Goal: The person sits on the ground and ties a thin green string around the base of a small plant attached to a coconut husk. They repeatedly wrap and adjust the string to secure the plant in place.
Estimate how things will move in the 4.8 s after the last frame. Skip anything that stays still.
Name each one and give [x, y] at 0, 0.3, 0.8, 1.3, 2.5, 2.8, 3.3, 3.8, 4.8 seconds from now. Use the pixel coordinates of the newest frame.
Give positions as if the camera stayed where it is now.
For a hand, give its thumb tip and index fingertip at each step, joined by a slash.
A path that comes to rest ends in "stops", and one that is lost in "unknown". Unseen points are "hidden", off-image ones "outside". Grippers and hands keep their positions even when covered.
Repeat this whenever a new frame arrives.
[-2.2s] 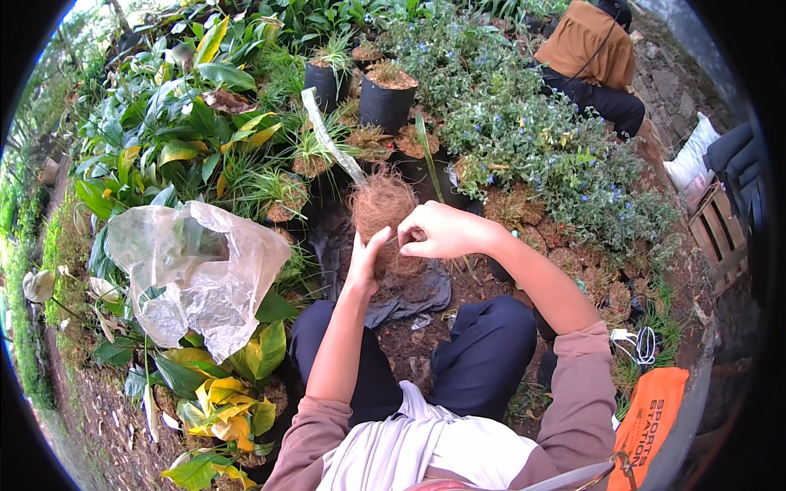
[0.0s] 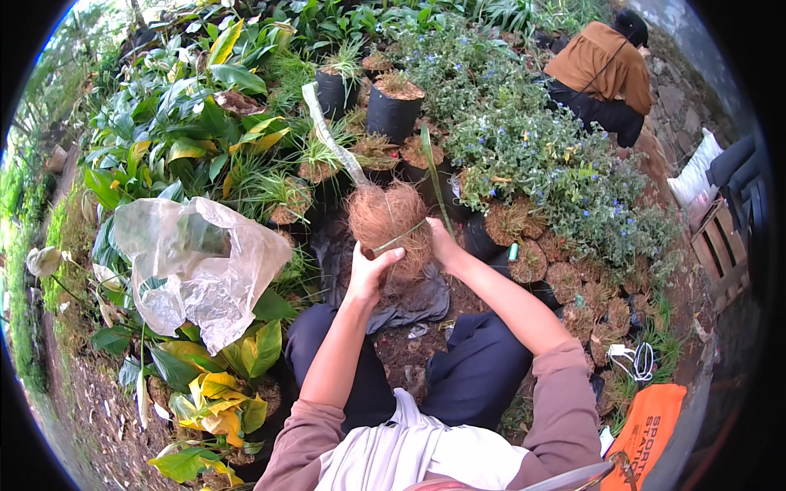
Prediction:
plant with coconut husk ball: [387, 221] [363, 206] [356, 205] [362, 208] [413, 225] [423, 232] [422, 231] [376, 204] [406, 217]
thin green string: [400, 236] [379, 214] [372, 204] [381, 206] [430, 242] [440, 245] [424, 244] [386, 214] [432, 227]
left hand: [401, 251]/[385, 224] [380, 226]/[363, 208] [367, 220]/[355, 210] [375, 224]/[361, 213] [429, 261]/[410, 229] [434, 275]/[418, 234] [421, 272]/[410, 234] [383, 226]/[370, 213] [422, 252]/[398, 214]
right hand: [408, 229]/[397, 222] [398, 250]/[391, 246] [399, 269]/[397, 268] [403, 289]/[404, 285] [443, 226]/[439, 218] [458, 206]/[455, 202] [434, 219]/[429, 218] [405, 266]/[398, 260] [446, 205]/[442, 197]

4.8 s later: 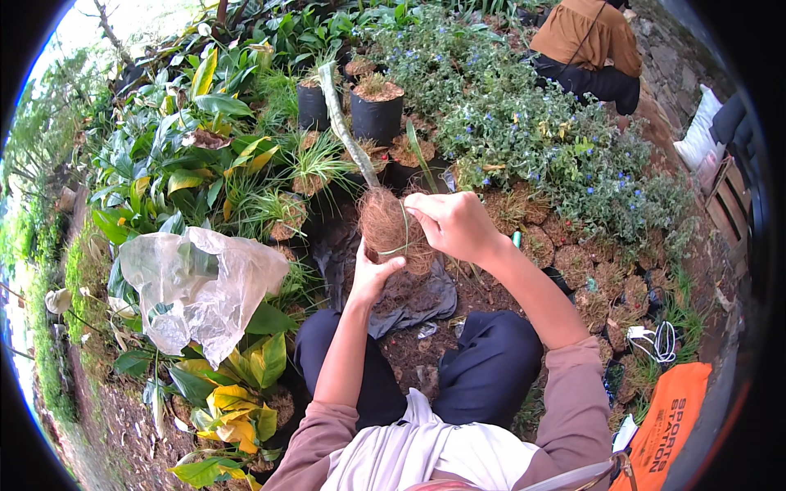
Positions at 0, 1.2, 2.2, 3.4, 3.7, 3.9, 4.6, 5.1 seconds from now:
plant with coconut husk ball: [388, 226] [375, 221] [375, 217] [433, 283] [435, 287] [440, 283] [441, 289] [441, 289]
thin green string: [405, 236] [392, 237] [389, 226] [433, 285] [435, 288] [439, 284] hidden hidden
thin green string: hidden hidden hidden hidden hidden hidden [538, 268] [588, 250]
left hand: [406, 259]/[382, 223] [391, 250]/[372, 227] [394, 239]/[373, 224] [423, 288]/[411, 260] [428, 289]/[419, 262] [435, 287]/[429, 261] [449, 282]/[448, 263] [585, 253]/[582, 246]
right hand: [417, 211]/[412, 204] [399, 234]/[395, 238] [409, 242]/[426, 207] [430, 299]/[450, 278] [433, 304]/[456, 279] [451, 293]/[463, 279] [540, 270]/[539, 273] [599, 252]/[596, 250]

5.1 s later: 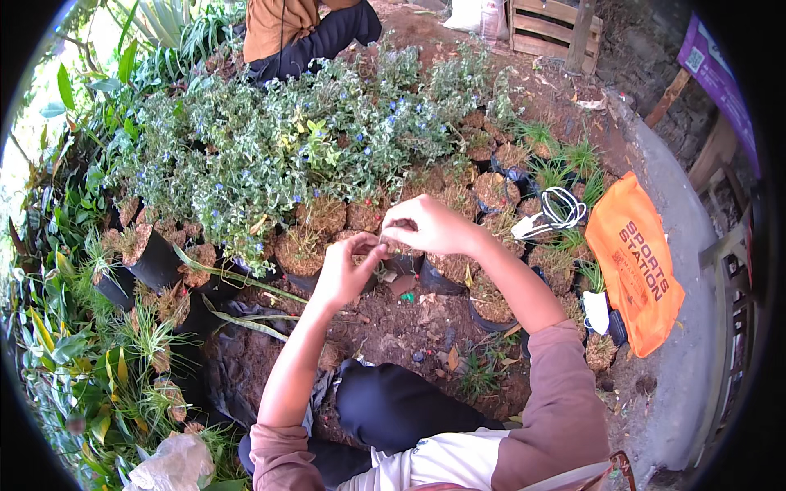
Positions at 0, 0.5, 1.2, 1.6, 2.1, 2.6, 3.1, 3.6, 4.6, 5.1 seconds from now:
thin green string: [382, 241] [378, 202] [369, 198] [272, 246] [173, 363] [196, 392] [204, 392] [203, 387] [190, 376] [190, 367]
left hand: [380, 248]/[376, 238] [290, 233]/[293, 234] [232, 239]/[238, 234] [198, 276]/[210, 264] [176, 378]/[179, 363] [193, 394]/[192, 387] [197, 391]/[197, 389] [187, 389]/[191, 383] [175, 401]/[179, 397] [174, 395]/[174, 388]
right hand: [392, 236]/[391, 232] [465, 178]/[467, 179] [493, 174]/[489, 157] [341, 221]/[337, 212] [184, 362]/[184, 356] [196, 392]/[193, 384] [200, 384]/[201, 378] [197, 363]/[194, 363] [195, 341]/[194, 342] [200, 317]/[198, 317]

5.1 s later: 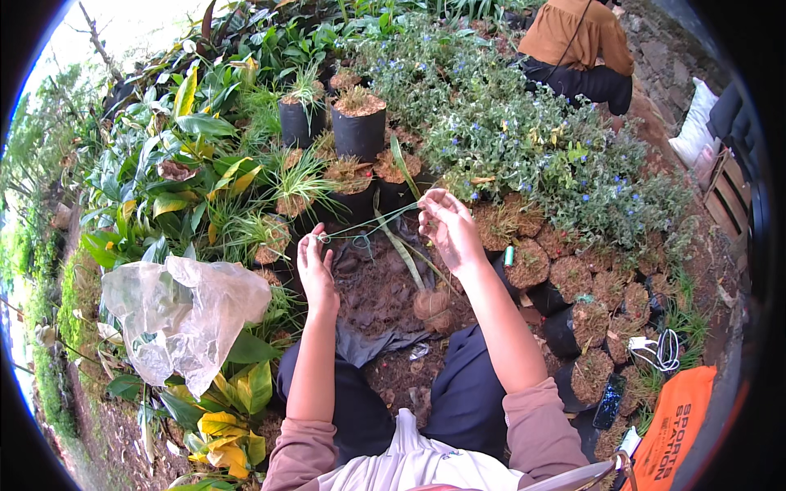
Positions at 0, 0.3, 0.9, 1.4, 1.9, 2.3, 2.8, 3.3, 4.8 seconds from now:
thin green string: [365, 228] [375, 230] [371, 249] [370, 256] [338, 269] [376, 244] [381, 243] [370, 243] [351, 247]
left hand: [310, 237]/[311, 232] [304, 233]/[310, 240] [275, 243]/[272, 237] [280, 240]/[277, 230] [300, 235]/[295, 227] [369, 250]/[361, 241] [372, 247]/[367, 241] [359, 241]/[355, 237] [314, 238]/[322, 233]
right hand: [430, 200]/[428, 198] [443, 190]/[441, 189] [469, 179]/[469, 178] [460, 201]/[470, 190] [365, 271]/[363, 269] [388, 225]/[377, 221] [389, 225]/[379, 221] [380, 246]/[379, 248] [360, 258]/[360, 250]

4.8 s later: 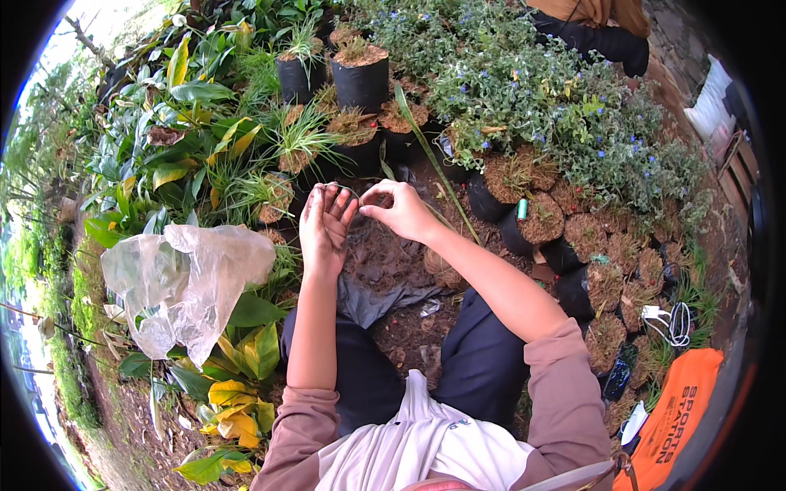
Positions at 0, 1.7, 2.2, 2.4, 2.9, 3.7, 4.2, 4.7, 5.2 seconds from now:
thin green string: [355, 199] [373, 203] [374, 200] [376, 196] [373, 202] [373, 203] [377, 203] [369, 201] [363, 201]
left hand: [315, 190]/[322, 185] [369, 205]/[364, 201] [371, 200]/[366, 196] [361, 197]/[358, 195] [353, 191]/[363, 187] [357, 192]/[359, 186] [372, 202]/[361, 187] [353, 194]/[346, 187] [339, 193]/[333, 186]
right hand: [365, 210]/[364, 201] [382, 205]/[382, 199] [383, 203]/[389, 199] [390, 196]/[396, 192] [392, 189]/[393, 187] [383, 200]/[384, 195] [385, 196]/[385, 193] [387, 197]/[387, 193] [379, 215]/[379, 211]

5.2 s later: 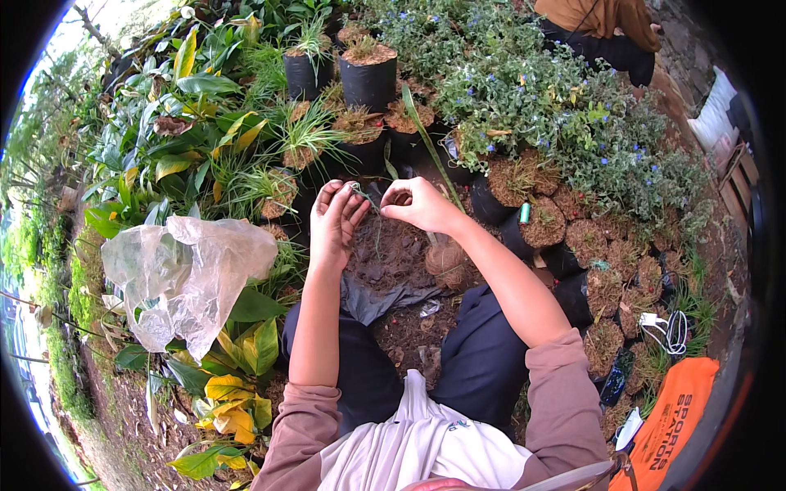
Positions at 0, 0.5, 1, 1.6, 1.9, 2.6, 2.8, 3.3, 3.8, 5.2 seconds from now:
thin green string: [368, 199] [370, 194] [383, 199] [385, 200] [380, 199] [371, 195] [371, 199] [362, 197] [378, 193] [414, 189]
left hand: [345, 190]/[339, 183] [342, 186]/[329, 175] [373, 192]/[375, 188] [375, 193]/[376, 190] [367, 189]/[369, 186] [348, 182]/[352, 183] [355, 184]/[360, 184] [344, 182]/[350, 182] [368, 187]/[371, 185] [348, 183]/[349, 182]
right hand: [384, 213]/[384, 210] [390, 199]/[388, 198] [395, 202]/[396, 199] [394, 201]/[395, 196] [390, 203]/[389, 200] [465, 141]/[465, 141] [424, 164]/[428, 163] [426, 153]/[424, 156] [385, 192]/[386, 185] [433, 153]/[431, 152]

